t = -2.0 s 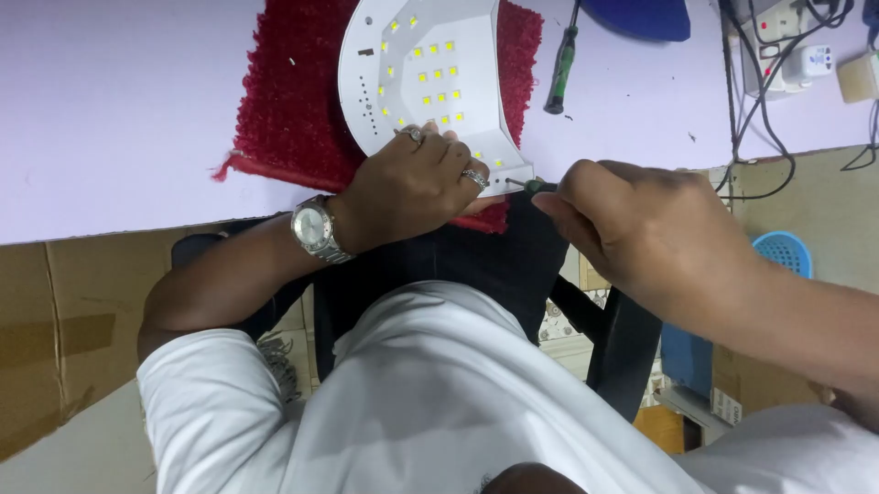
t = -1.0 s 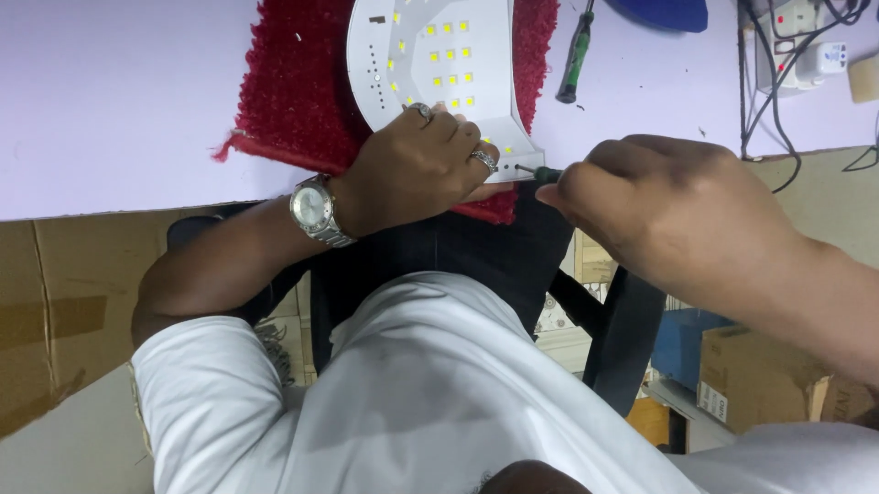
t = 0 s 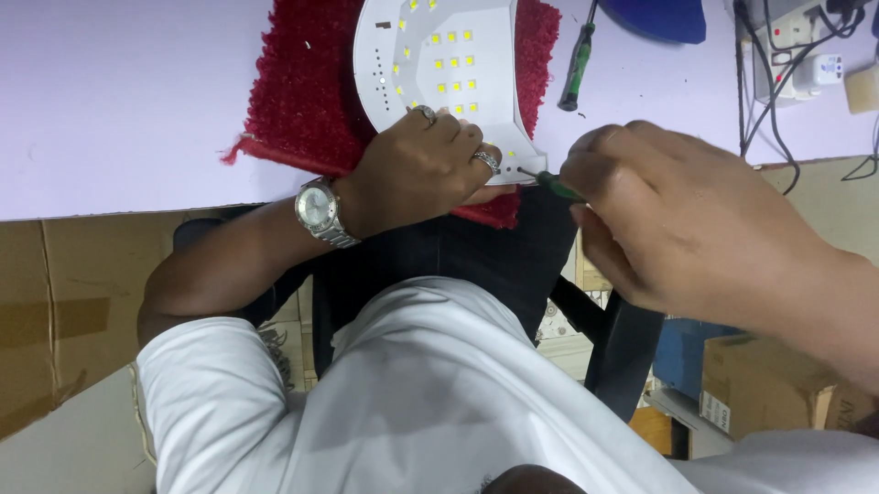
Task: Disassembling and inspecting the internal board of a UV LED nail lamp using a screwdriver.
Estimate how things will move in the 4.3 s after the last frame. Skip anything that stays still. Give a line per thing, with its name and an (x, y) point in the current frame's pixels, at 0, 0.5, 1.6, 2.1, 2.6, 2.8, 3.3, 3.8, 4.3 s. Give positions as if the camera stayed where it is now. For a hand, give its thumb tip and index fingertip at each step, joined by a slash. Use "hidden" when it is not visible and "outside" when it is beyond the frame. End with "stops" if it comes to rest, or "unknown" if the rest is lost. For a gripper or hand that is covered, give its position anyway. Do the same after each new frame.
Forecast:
green and black screwdriver: (563, 187) (549, 180) (565, 188) (582, 183) (553, 187) (541, 188) (511, 263) (443, 283) (560, 256)
left hand: (515, 185)/(465, 163) (509, 188)/(465, 162) (516, 189)/(470, 160) (512, 188)/(468, 159) (517, 188)/(468, 162) (505, 189)/(470, 160) (506, 188)/(473, 160) (487, 150)/(471, 152) (468, 152)/(463, 161)
right hand: (584, 212)/(590, 180) (573, 180)/(595, 167) (559, 198)/(585, 167) (592, 189)/(602, 178) (524, 240)/(598, 191) (595, 215)/(568, 188) (556, 190)/(560, 186) (444, 269)/(432, 268) (546, 264)/(508, 244)

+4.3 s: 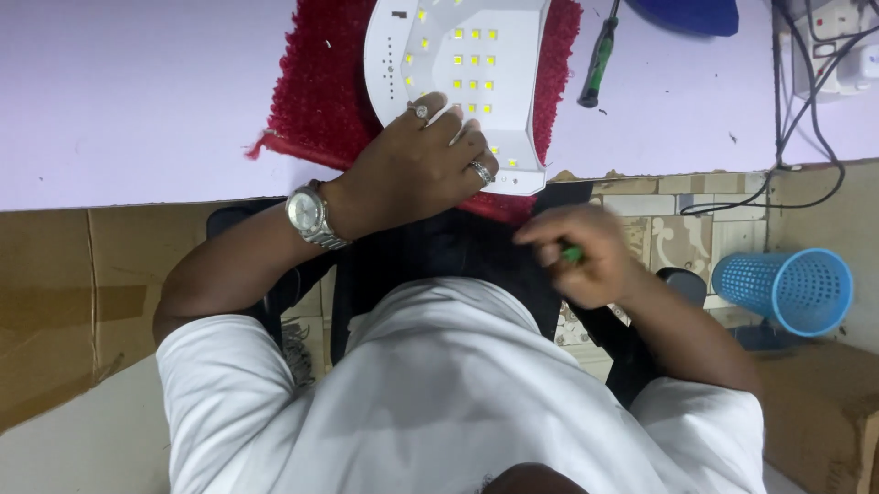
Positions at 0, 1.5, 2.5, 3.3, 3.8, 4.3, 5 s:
white UV LED nail lamp: (464, 60) (490, 47) (516, 25) (548, 7) (541, 6) (492, 71) (457, 195)
green and black screwdriver: (571, 254) (601, 50) outside outside outside (614, 27) (561, 102)
left hand: (481, 148)/(476, 157) (418, 154)/(408, 128) (437, 83)/(432, 70) (429, 69)/(421, 79) (298, 30)/(309, 57) (426, 39)/outside (445, 102)/(459, 45)
right hand: (558, 261)/(520, 242) (548, 14)/outside outside outside outside (562, 5)/(587, 40) (508, 83)/(499, 53)

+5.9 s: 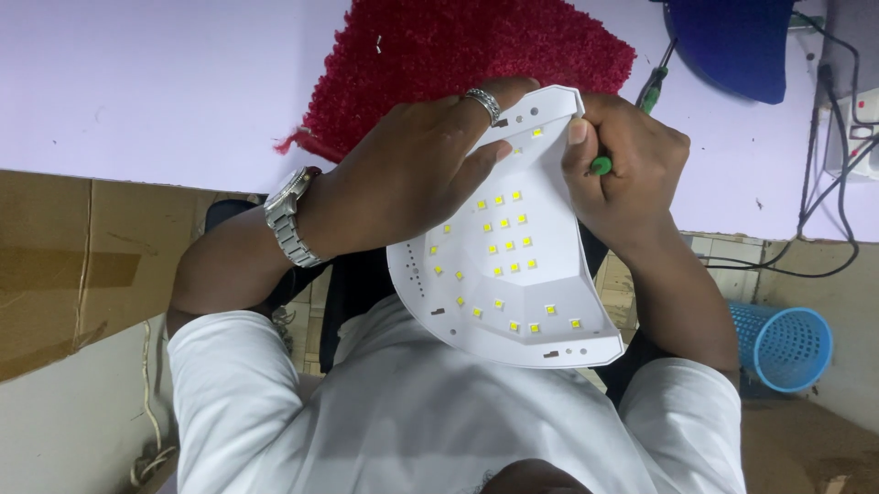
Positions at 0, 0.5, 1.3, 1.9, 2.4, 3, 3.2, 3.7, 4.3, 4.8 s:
white UV LED nail lamp: (497, 235) (496, 237) (480, 101) (501, 102) (530, 137) (512, 132) (520, 135) stops
green and black screwdriver: (599, 166) (607, 178) (548, 108) (559, 165) (566, 234) (526, 266) (512, 273) (507, 277) (490, 274) (470, 249)
left hand: (501, 149)/(527, 83) (503, 159)/(531, 87) (478, 107)/(495, 10) (349, 113)/(414, 156) (368, 201)/(443, 197) (360, 193)/(430, 201) (361, 190)/(431, 205) (367, 191)/(435, 203) (376, 193)/(439, 207) (374, 166)/(442, 188)
right hand: (582, 123)/(571, 122) (588, 138)/(570, 117) (547, 106)/(535, 55) (529, 138)/(557, 82) (572, 248)/(584, 203) (561, 308)/(570, 290) (541, 312)/(558, 304) (534, 317)/(551, 307) (511, 296)/(521, 294) (457, 281)/(501, 271)

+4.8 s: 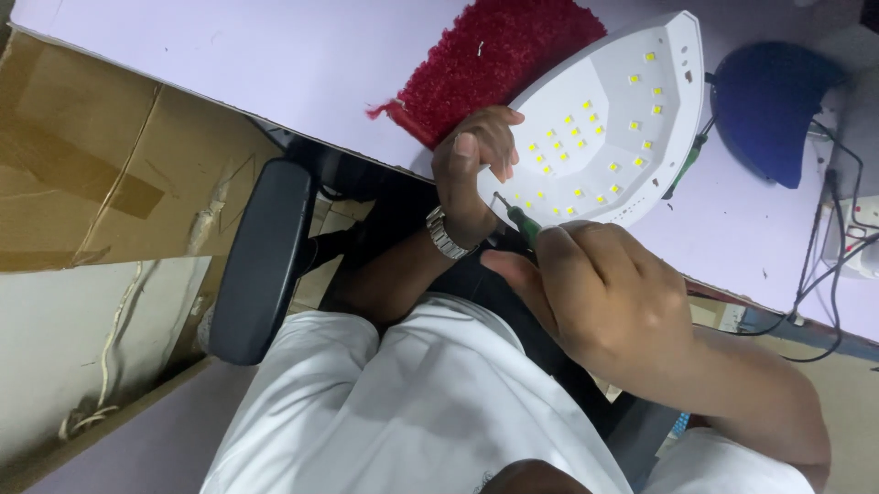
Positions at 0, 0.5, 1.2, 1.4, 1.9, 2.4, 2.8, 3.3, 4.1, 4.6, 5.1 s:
white UV LED nail lamp: (593, 140) (597, 129) (595, 114) (596, 108) (586, 124) (586, 124) (586, 124) (586, 124) (571, 112) (577, 114) (583, 108)
green and black screwdriver: (527, 228) (518, 220) (560, 185) (576, 180) (565, 199) (552, 236) (550, 248) (587, 247) (571, 220) (557, 196) (521, 211)
red shaggy mat: (547, 99) (547, 99) (547, 99) (547, 99) (539, 100) (507, 115) stops
left hand: (458, 136)/(504, 176) (460, 133)/(500, 171) (462, 112)/(505, 150) (469, 120)/(512, 138) (488, 228)/(467, 137) (404, 398)/(481, 308) (417, 381)/(461, 383) (471, 289)/(500, 190) (521, 238)/(514, 193) (523, 242)/(513, 202) (504, 210)/(506, 208)
right hand: (507, 255)/(551, 253) (521, 262)/(548, 283) (527, 206)/(568, 182) (551, 180)/(585, 148) (556, 211)/(586, 168) (553, 259)/(571, 252) (548, 267)/(572, 252) (573, 248)/(604, 207) (642, 243)/(583, 225) (580, 246)/(623, 214) (571, 288)/(591, 289)

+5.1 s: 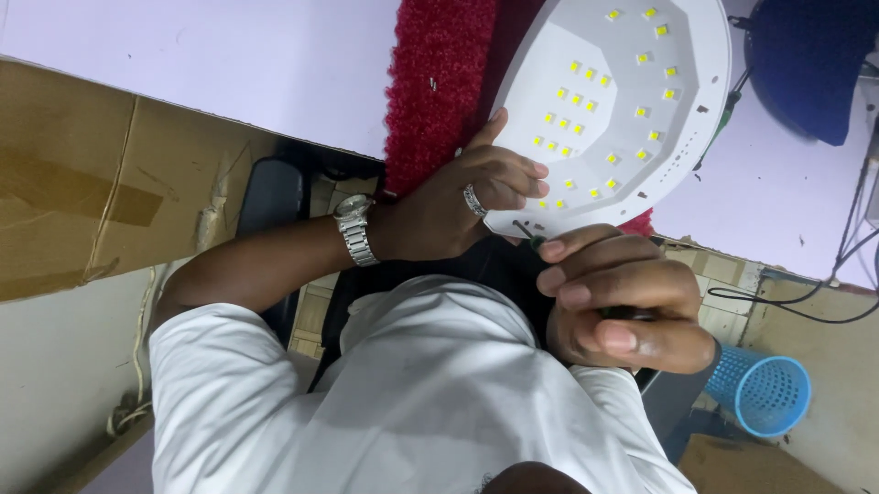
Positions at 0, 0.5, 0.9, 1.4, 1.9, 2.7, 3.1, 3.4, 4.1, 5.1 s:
white UV LED nail lamp: (604, 104) (606, 106) (603, 109) (600, 111) (599, 106) (568, 79) (575, 80) (571, 77) (581, 81) (599, 96)
green and black screwdriver: (541, 246) (576, 255) (546, 238) (526, 217) (590, 258) (574, 220) (581, 228) (570, 219) (629, 247) (642, 242)
left hand: (519, 213)/(520, 213) (492, 190)/(514, 206) (485, 195)/(514, 207) (508, 209)/(517, 203) (513, 221)/(516, 195) (505, 172)/(522, 178) (507, 173)/(526, 178) (502, 170)/(524, 177) (491, 170)/(504, 180) (541, 193)/(541, 174)
right hand: (600, 333)/(623, 333) (662, 360)/(687, 353) (612, 323)/(621, 315) (600, 310)/(585, 294) (588, 285)/(597, 277) (590, 232)/(639, 245) (593, 254)/(625, 275) (587, 236)/(605, 221) (663, 271)/(666, 282) (676, 248)/(679, 299)

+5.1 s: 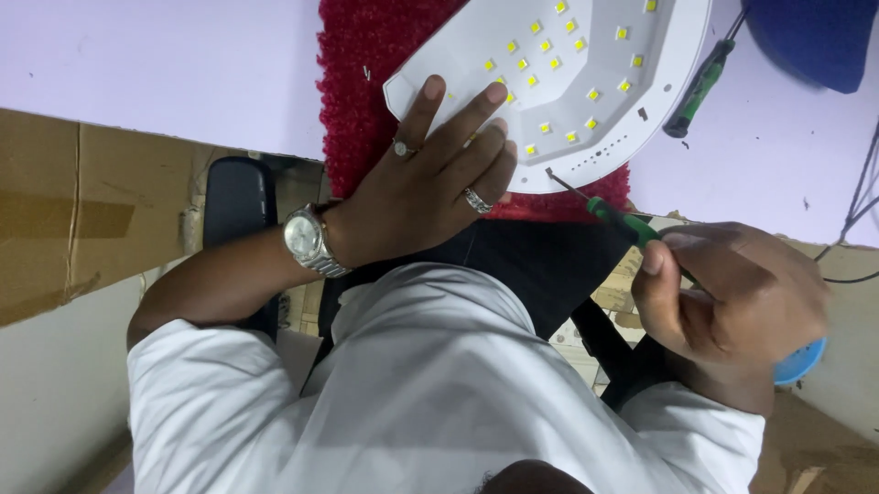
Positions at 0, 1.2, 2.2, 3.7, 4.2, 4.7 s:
white UV LED nail lamp: (560, 62) (583, 96) (533, 47) (534, 66) stops
green and black screwdriver: (625, 224) (770, 261) (697, 223) (634, 232) (600, 233) (592, 222)
left hand: (511, 176)/(507, 155) (485, 160)/(501, 164) (443, 112)/(475, 99) (547, 169)/(535, 152) (551, 185)/(528, 155) (549, 207)/(524, 157)
right hand: (661, 231)/(667, 285) (862, 316)/(827, 329) (712, 259)/(742, 304) (654, 258)/(658, 267) (613, 262)/(612, 275) (594, 259)/(609, 235)

